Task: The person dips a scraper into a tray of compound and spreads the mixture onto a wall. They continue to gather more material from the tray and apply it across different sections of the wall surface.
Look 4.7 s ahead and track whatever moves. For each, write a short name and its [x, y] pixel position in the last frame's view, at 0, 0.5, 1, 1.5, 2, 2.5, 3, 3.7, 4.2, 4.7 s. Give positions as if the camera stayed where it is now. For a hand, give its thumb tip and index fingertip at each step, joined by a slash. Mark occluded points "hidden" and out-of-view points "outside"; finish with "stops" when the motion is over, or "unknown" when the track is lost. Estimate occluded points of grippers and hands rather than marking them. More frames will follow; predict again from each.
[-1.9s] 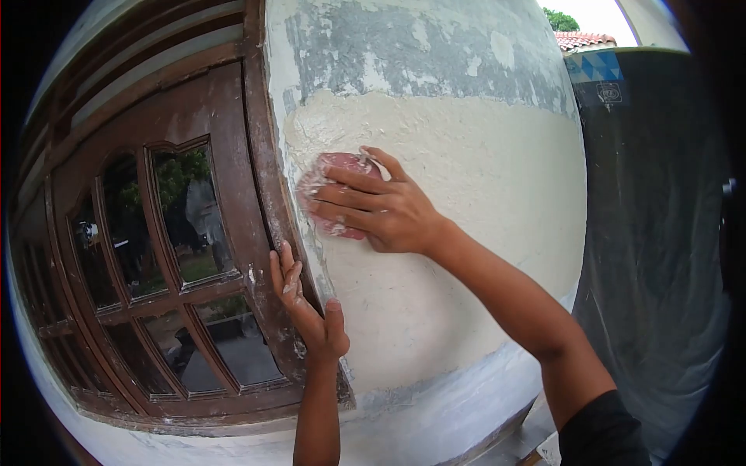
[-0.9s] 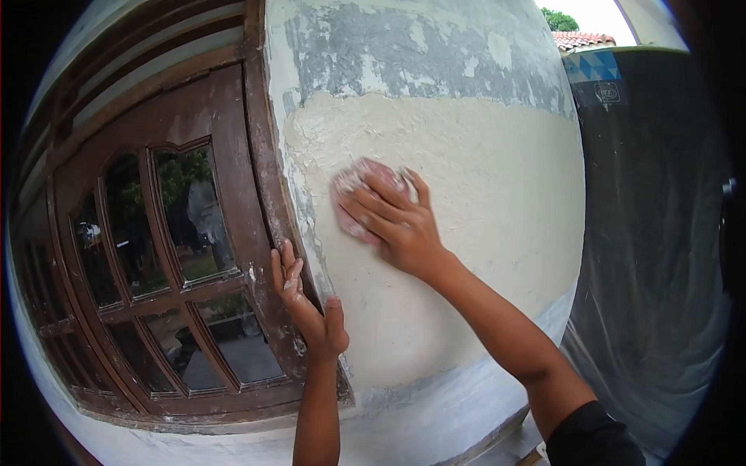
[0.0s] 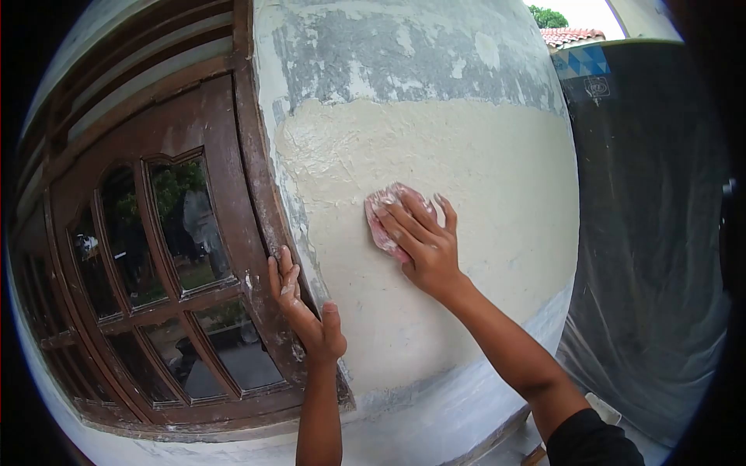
red plastic scraper: [397, 220] [376, 204] [335, 172] [429, 281] [590, 355] [608, 436] [584, 438] [571, 444] [578, 446] [578, 448]
left hand: [327, 301]/[295, 268] [325, 301]/[291, 267] [312, 311]/[283, 273] [362, 345]/[323, 309] [569, 352]/[565, 329] [584, 416]/[585, 404] [565, 440]/[569, 431] [564, 432]/[567, 424] [561, 433]/[561, 426] [572, 427]/[572, 416]
right hand: [393, 236]/[380, 212] [373, 225]/[363, 194] [346, 197]/[326, 158] [443, 306]/[426, 270] [594, 356]/[594, 343] [608, 436]/[612, 430] [582, 442]/[584, 434] [565, 445]/[570, 439] [572, 448]/[576, 442] [580, 448]/[581, 445]

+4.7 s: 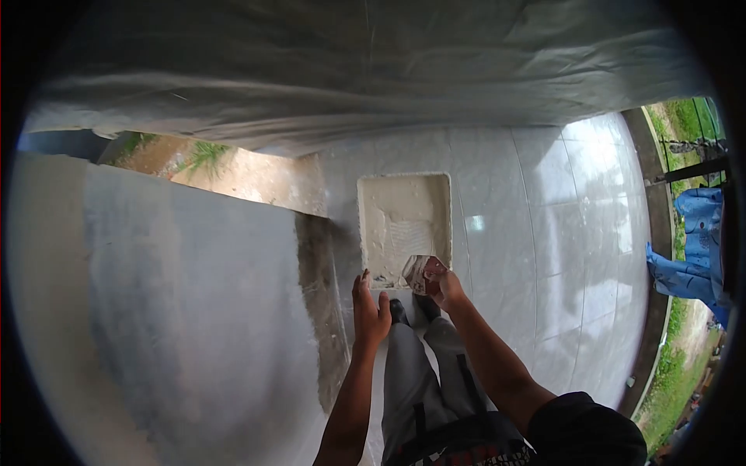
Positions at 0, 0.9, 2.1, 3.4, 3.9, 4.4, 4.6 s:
red plastic scraper: [424, 274] [304, 260] hidden hidden hidden hidden hidden
left hand: [384, 292]/[366, 272] outside unknown
right hand: [427, 274]/[423, 264] [350, 289]/[284, 208] unknown

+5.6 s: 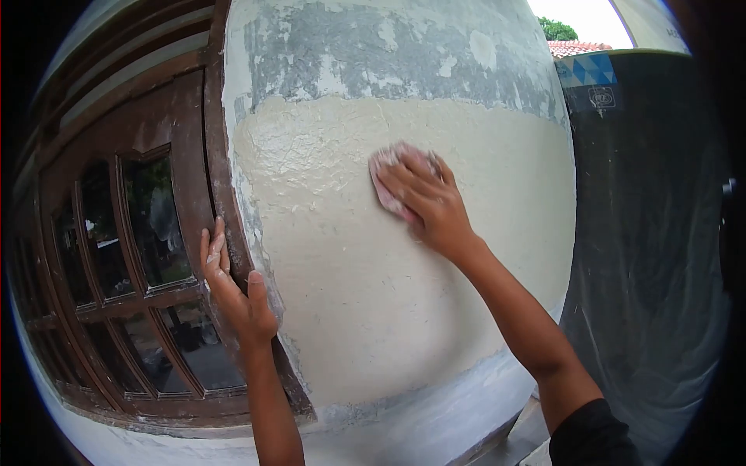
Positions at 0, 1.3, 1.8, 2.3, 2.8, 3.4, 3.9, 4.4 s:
red plastic scraper: [400, 181] [365, 171] [357, 224] [357, 235] [360, 134] [346, 216] [360, 249] [544, 276]
left hand: [250, 270]/[219, 234] [243, 269]/[218, 234] [244, 273]/[220, 236] [245, 272]/[221, 236] [243, 271]/[219, 238] [244, 273]/[218, 239] [249, 276]/[218, 240] [506, 329]/[489, 292]
right hand: [405, 197]/[382, 172] [370, 191]/[346, 159] [372, 237]/[340, 202] [372, 256]/[340, 218] [370, 153]/[349, 111] [356, 237]/[329, 199] [365, 271]/[346, 236] [543, 292]/[545, 261]

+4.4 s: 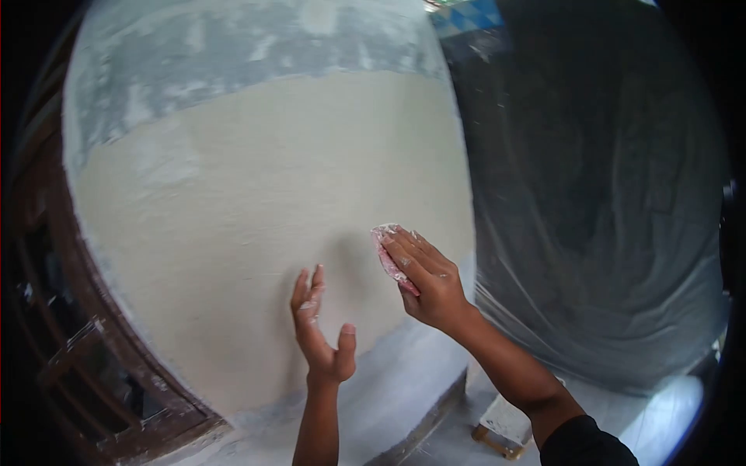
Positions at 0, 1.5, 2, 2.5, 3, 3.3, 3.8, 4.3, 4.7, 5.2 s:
red plastic scraper: [393, 255] [540, 403] [506, 416] [511, 411] [530, 406] [543, 390] [556, 356] [586, 377] [277, 440] hidden
left hand: [350, 322]/[321, 284] [497, 417]/[500, 408] [496, 407]/[497, 398] [492, 409]/[490, 401] [503, 400]/[500, 390] [520, 387]/[514, 376] [518, 356]/[516, 332] outside/[477, 448] [106, 459]/[66, 390] [57, 360]/[40, 307]
right hand: [401, 271]/[385, 240] [536, 407]/[543, 399] [502, 418]/[509, 413] [509, 413]/[518, 405] [531, 407]/[533, 402] [545, 392]/[545, 386] [559, 361]/[562, 347] [595, 388]/[592, 348] outside/[286, 363] unknown

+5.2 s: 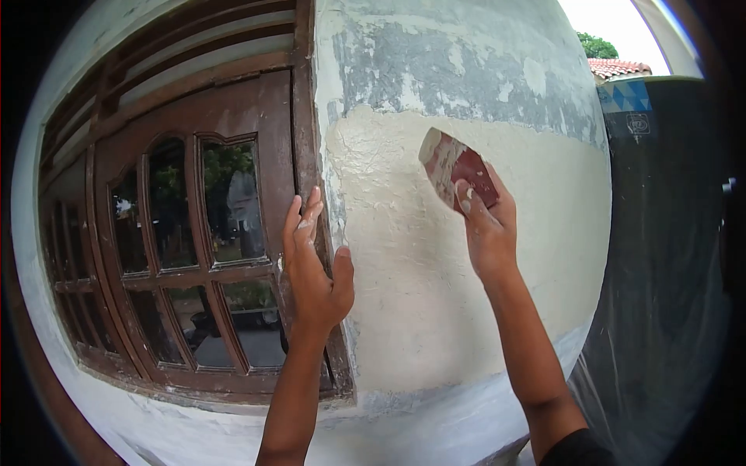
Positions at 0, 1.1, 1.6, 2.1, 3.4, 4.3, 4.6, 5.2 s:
red plastic scraper: [457, 170] [485, 157] [491, 172] [496, 154] [494, 179] [497, 177] [494, 210] [497, 155]
left hand: [347, 243]/[320, 206] [366, 242]/[339, 198] [377, 245]/[346, 199] unknown
right hand: [461, 193]/[459, 153] [489, 171]/[480, 137] [492, 188]/[480, 155] [497, 169]/[494, 135] [494, 191]/[495, 158] [500, 192]/[494, 155] [494, 221]/[483, 190] [501, 174]/[498, 134]

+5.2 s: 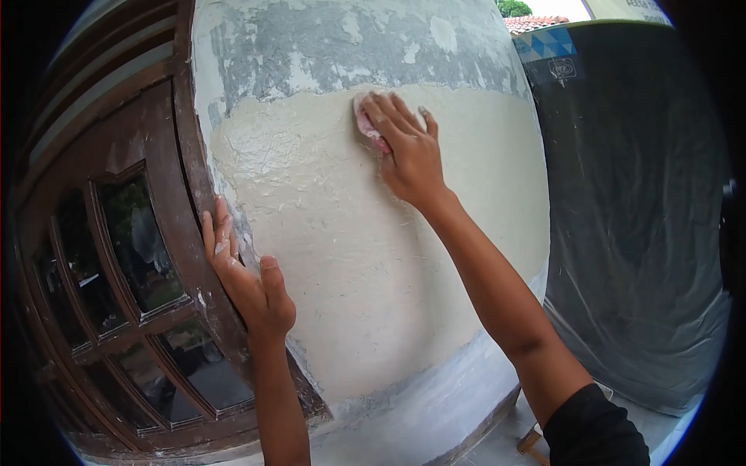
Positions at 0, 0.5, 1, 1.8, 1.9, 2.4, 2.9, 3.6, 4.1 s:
red plastic scraper: [373, 120] [368, 173] [353, 208] [464, 279] [502, 280] [590, 387] [579, 443] [562, 432] [561, 412]
left hand: [264, 257]/[229, 221] [267, 256]/[231, 219] [268, 257]/[230, 218] [422, 321]/[378, 273] [476, 321]/[450, 281] [568, 382]/[567, 363] [551, 429]/[556, 414] [533, 432]/[536, 422] [534, 425]/[535, 416]
right hand: [384, 139]/[367, 98] [379, 192]/[357, 155] [360, 233]/[342, 189] [467, 297]/[461, 259] [505, 301]/[502, 269] [592, 386]/[594, 378] [578, 443]/[581, 438] [559, 434]/[569, 428] [559, 416]/[562, 409]

